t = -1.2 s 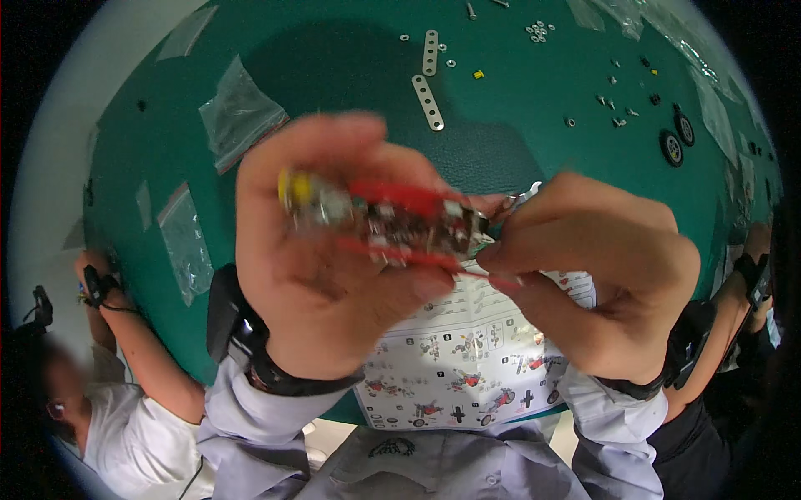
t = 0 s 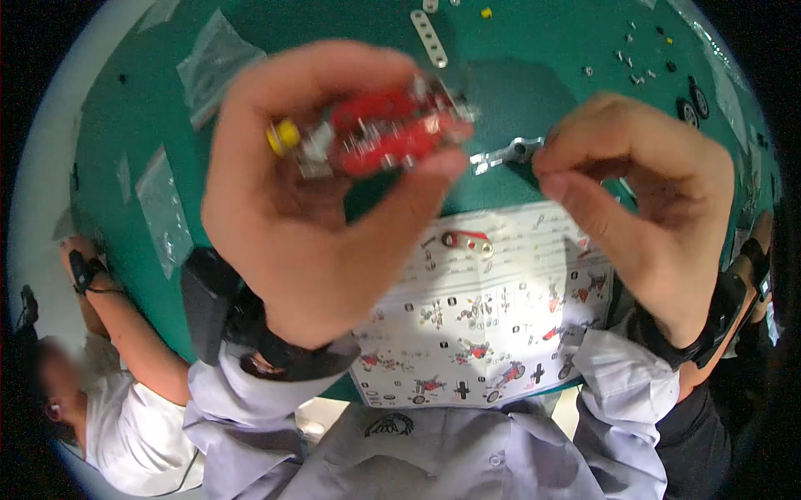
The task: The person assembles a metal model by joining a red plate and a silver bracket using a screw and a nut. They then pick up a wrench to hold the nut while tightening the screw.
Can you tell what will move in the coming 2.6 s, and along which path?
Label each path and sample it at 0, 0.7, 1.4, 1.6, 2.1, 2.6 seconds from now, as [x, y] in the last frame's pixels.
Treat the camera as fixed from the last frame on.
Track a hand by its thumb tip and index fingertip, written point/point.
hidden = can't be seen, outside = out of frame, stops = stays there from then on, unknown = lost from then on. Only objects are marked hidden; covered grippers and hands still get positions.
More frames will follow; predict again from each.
red and silver metal model assembly: [378, 130] [410, 134] [438, 139] [449, 145] [423, 147] [433, 144]
small red plate and silver strip piece: [468, 242] [468, 242] [535, 199] [530, 222] [502, 193] [507, 198]
left hand: [424, 156]/[361, 52] [397, 122]/[323, 30] [479, 203]/[410, 33] [496, 227]/[438, 34] [488, 220]/[413, 49] [501, 240]/[419, 63]
right hand: [551, 202]/[542, 183] [575, 193]/[573, 159] [539, 194]/[539, 167] [532, 213]/[526, 182] [543, 238]/[522, 172] [552, 223]/[534, 177]

